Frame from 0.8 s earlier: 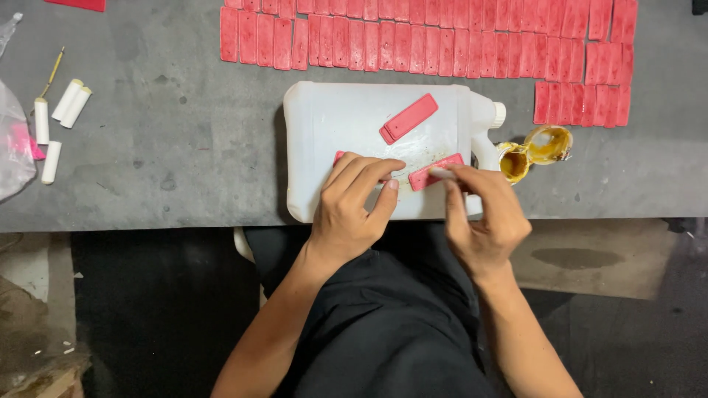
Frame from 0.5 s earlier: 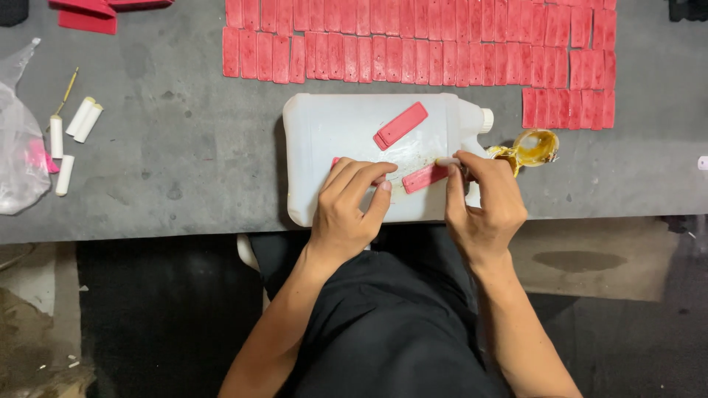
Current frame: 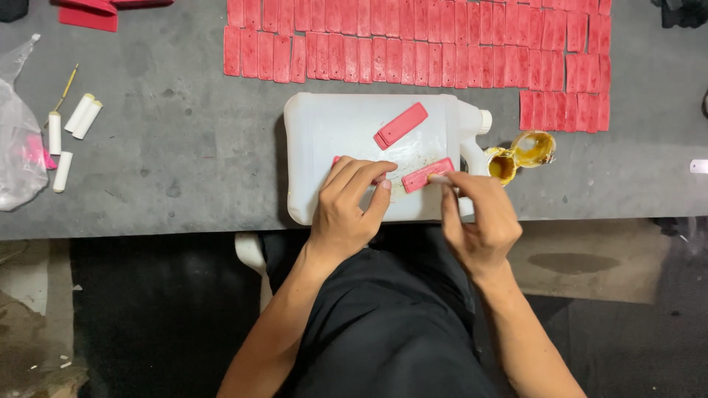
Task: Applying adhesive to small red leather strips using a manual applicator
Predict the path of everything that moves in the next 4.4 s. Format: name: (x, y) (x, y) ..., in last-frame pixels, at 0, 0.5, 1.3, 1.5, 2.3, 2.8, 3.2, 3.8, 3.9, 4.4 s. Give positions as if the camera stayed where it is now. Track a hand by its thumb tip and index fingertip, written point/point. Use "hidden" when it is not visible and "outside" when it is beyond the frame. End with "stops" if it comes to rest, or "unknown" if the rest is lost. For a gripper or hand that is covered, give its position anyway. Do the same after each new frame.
white glue applicator stick: (440, 179) (440, 181) (454, 155) (447, 162) (462, 161) (435, 179) (420, 189) (434, 215) (466, 211) (515, 200)
left hand: (385, 176)/(395, 166) (386, 176)/(396, 165) (386, 173)/(396, 163) (385, 173)/(396, 163) (385, 172)/(396, 162) (386, 172)/(396, 162) (387, 170)/(399, 159) (376, 177)/(385, 167) (400, 186)/(402, 170) (422, 191)/(416, 175)
right hand: (454, 174)/(454, 170) (449, 180)/(447, 178) (462, 155)/(461, 150) (451, 160)/(451, 156) (467, 159)/(465, 155) (442, 186)/(444, 183) (426, 195)/(427, 195) (443, 213)/(449, 210) (480, 210)/(486, 203) (528, 201)/(520, 185)

